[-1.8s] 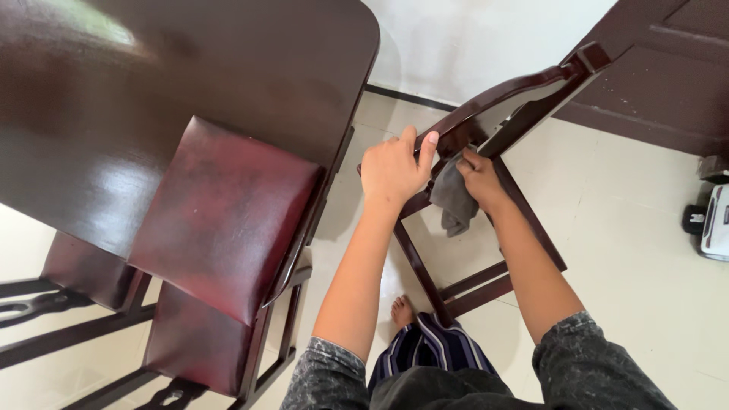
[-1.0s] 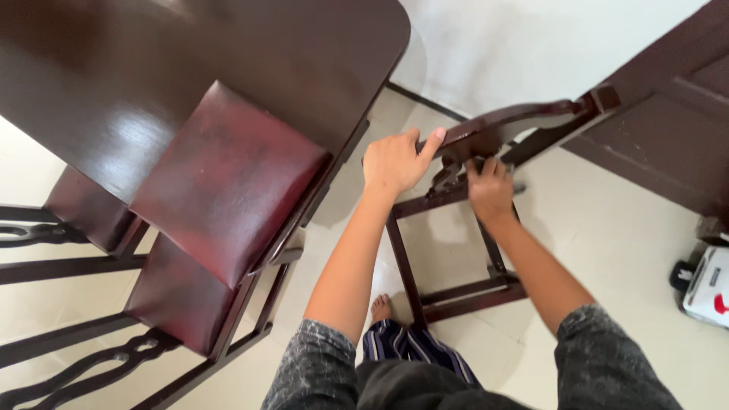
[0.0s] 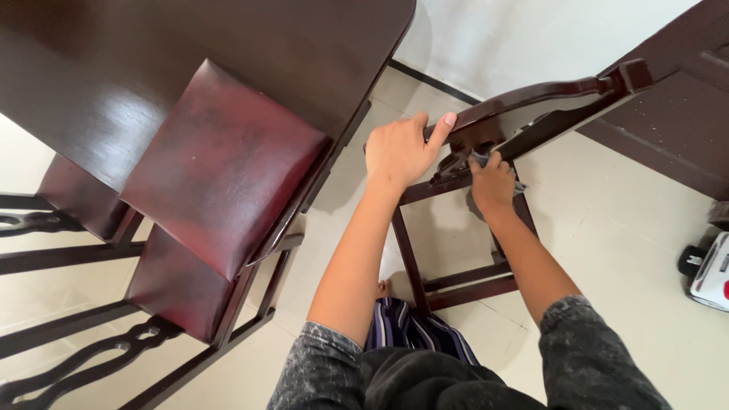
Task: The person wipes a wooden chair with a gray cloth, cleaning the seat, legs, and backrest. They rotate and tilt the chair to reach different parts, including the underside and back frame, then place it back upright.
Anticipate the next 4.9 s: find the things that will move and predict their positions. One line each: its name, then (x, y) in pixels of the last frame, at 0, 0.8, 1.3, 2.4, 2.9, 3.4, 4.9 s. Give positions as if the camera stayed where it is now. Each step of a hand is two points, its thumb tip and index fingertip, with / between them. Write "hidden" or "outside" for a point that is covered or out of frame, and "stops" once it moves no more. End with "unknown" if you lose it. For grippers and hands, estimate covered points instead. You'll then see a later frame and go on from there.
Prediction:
dark wooden chair without a seat: (458, 179) (459, 178) (460, 182) (463, 212) stops
gray cloth: (487, 182) (432, 210) (461, 214) (455, 260) (435, 301) (472, 292) (465, 273)
left hand: (451, 118)/(420, 143) (444, 132)/(412, 155) (446, 138)/(414, 158) (419, 265)/(413, 229) (425, 303)/(411, 286) (442, 265)/(443, 248) (455, 254)/(462, 255)
right hand: (482, 176)/(472, 159) (447, 181)/(442, 173) (455, 189)/(470, 172) (479, 241)/(463, 233) (479, 273)/(440, 266) (511, 292)/(485, 270) (488, 269)/(486, 255)

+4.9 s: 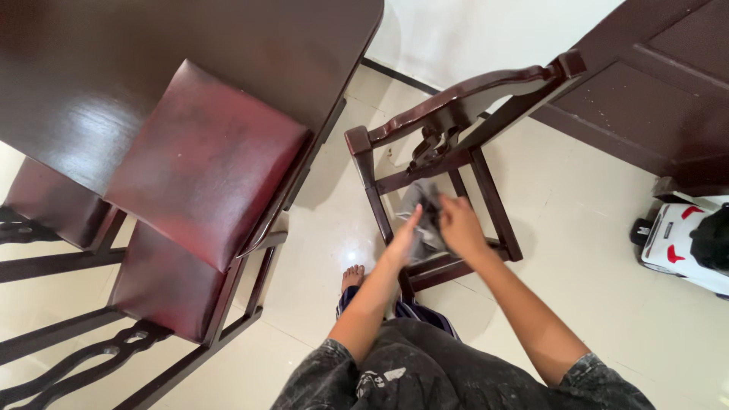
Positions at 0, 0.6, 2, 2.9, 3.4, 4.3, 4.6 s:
dark wooden chair without a seat: (435, 165) (454, 150) (452, 153) (456, 145) (465, 146) (459, 149) (464, 160)
gray cloth: (423, 221) (446, 160) (423, 182) (426, 171) (422, 165) (418, 181) (413, 191)
left hand: (414, 205)/(423, 209) (433, 150)/(434, 146) (410, 166)/(411, 166) (413, 168)/(411, 162) (408, 156)/(409, 152) (409, 175)/(404, 164) (409, 176)/(405, 165)
right hand: (441, 212)/(439, 200) (565, 52)/(550, 72) (564, 79)/(545, 83) (565, 74)/(547, 77) (576, 65)/(557, 70) (568, 66)/(550, 67) (575, 59)/(551, 63)

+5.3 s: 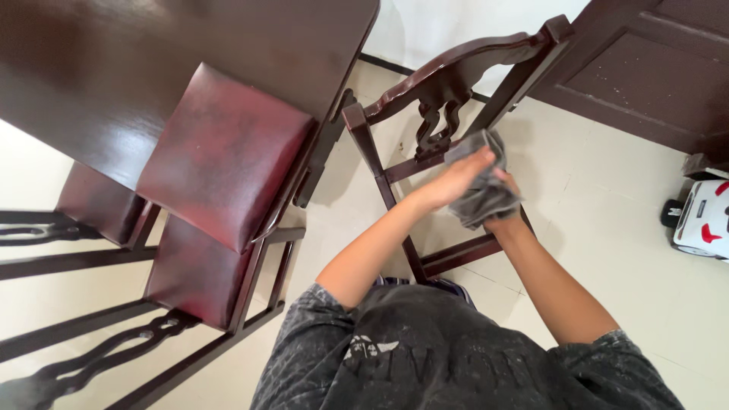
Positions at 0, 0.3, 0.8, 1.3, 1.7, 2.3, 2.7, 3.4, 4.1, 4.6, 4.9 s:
dark wooden chair without a seat: (435, 157) (435, 157) (440, 133) (441, 120) (443, 121) (446, 105) (442, 97) (429, 115) (414, 106) (410, 111) (411, 101)
gray cloth: (483, 182) (496, 152) (448, 132) (441, 140) (437, 148) (440, 174) (429, 176) (415, 179) (381, 203) (399, 212) (410, 218)
left hand: (480, 148)/(490, 140) (447, 69)/(438, 38) (492, 57)/(445, 83) (486, 50)/(447, 73) (479, 59)/(439, 75) (494, 41)/(451, 54) (492, 31)/(448, 46) (417, 81)/(381, 78) (415, 77)/(382, 74) (416, 74)/(386, 72) (373, 98)/(378, 77)
right hand: (494, 169)/(474, 153) (515, 137)/(500, 124) (474, 104)/(463, 102) (473, 105)/(464, 102) (461, 121)/(452, 121) (443, 130)/(437, 134) (450, 137)/(444, 139) (414, 172)/(421, 166) (382, 173)/(397, 159) (369, 170)/(378, 162) (409, 199)/(413, 205)

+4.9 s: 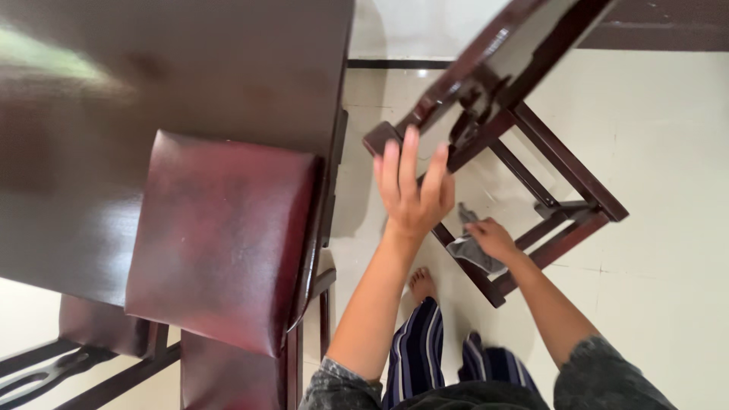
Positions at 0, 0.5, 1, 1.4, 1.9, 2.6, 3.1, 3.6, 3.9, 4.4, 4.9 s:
dark wooden chair without a seat: (473, 146) (440, 118) (426, 123) (427, 127) (428, 125) (421, 133) (474, 128) (464, 141) (454, 139) (448, 135) (447, 133)
gray cloth: (474, 245) (485, 224) (510, 196) (490, 220) (537, 192) (506, 214) (475, 243) (436, 203) (419, 179) stops
left hand: (434, 164)/(439, 144) (451, 216)/(423, 209) (441, 217)/(420, 213) (441, 216)/(420, 211) (439, 217)/(418, 212) (443, 223)/(425, 216) (433, 215)/(409, 200) (409, 88)/(395, 97) (409, 90)/(377, 79) (401, 90)/(371, 78) (399, 90)/(367, 75)
right hand: (468, 224)/(472, 227) (485, 225)/(490, 225) (505, 198)/(516, 191) (495, 224)/(507, 212) (536, 193)/(542, 184) (505, 220)/(505, 212) (476, 260)/(473, 244) (428, 210)/(436, 193) (408, 187)/(420, 171) (404, 184)/(419, 167) (408, 187)/(418, 166)

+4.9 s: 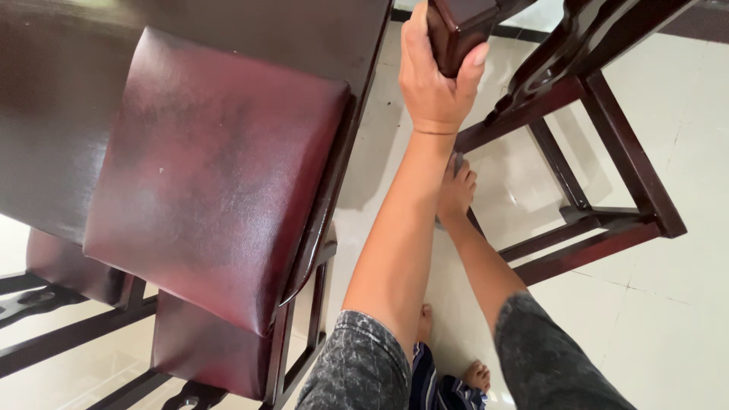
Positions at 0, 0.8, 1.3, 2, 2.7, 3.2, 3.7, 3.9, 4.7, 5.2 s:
dark wooden chair without a seat: (518, 117) (565, 118) (596, 165) (608, 158) (587, 151) (557, 157) (495, 156) (483, 154) (488, 132) (500, 133)
gray cloth: (456, 165) (579, 250) (645, 220) outside (712, 67) (570, 143) (596, 184) (584, 136) (641, 228) (621, 207)
left hand: (488, 41)/(428, 3) (532, 58)/(466, 5) outside outside outside outside (460, 249)/(424, 236) (454, 248)/(419, 242) (458, 237)/(418, 229) (455, 237)/(416, 226)
right hand: (435, 179)/(451, 152) (605, 221)/(595, 227) (696, 203)/(671, 190) outside outside (595, 111)/(597, 113) (598, 169)/(608, 163) (579, 130)/(591, 115) (651, 224)/(664, 222) (621, 193)/(634, 178)

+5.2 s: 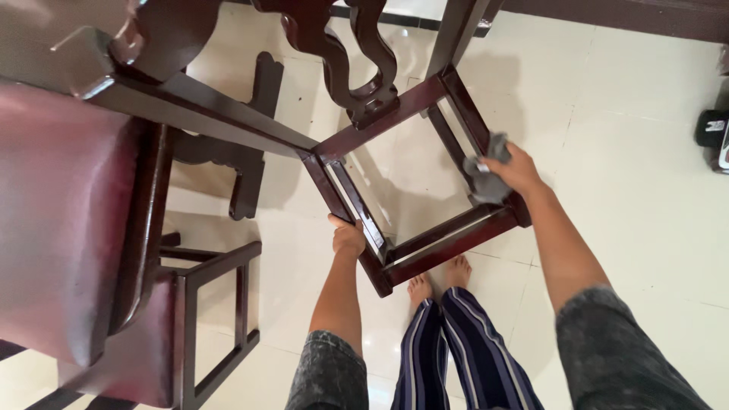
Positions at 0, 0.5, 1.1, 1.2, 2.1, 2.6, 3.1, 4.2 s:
dark wooden chair without a seat: (379, 120) (421, 135) (406, 167) (406, 167) (413, 219) (414, 400) outside (396, 395)
gray cloth: (487, 173) (511, 253) (576, 185) (598, 149) (611, 12) (518, 306) (498, 272) (445, 349)
left hand: (361, 218)/(326, 213) (362, 214)/(334, 198) (429, 191)/(382, 161) (412, 138)/(345, 114) (300, 89)/(244, 173) outside/(252, 386) outside outside
right hand: (482, 160)/(497, 146) (508, 258)/(520, 232) (591, 174)/(600, 149) (616, 141)/(632, 108) (623, 10)/outside (530, 302)/(463, 248) (499, 254)/(469, 246) (420, 348)/(418, 336)

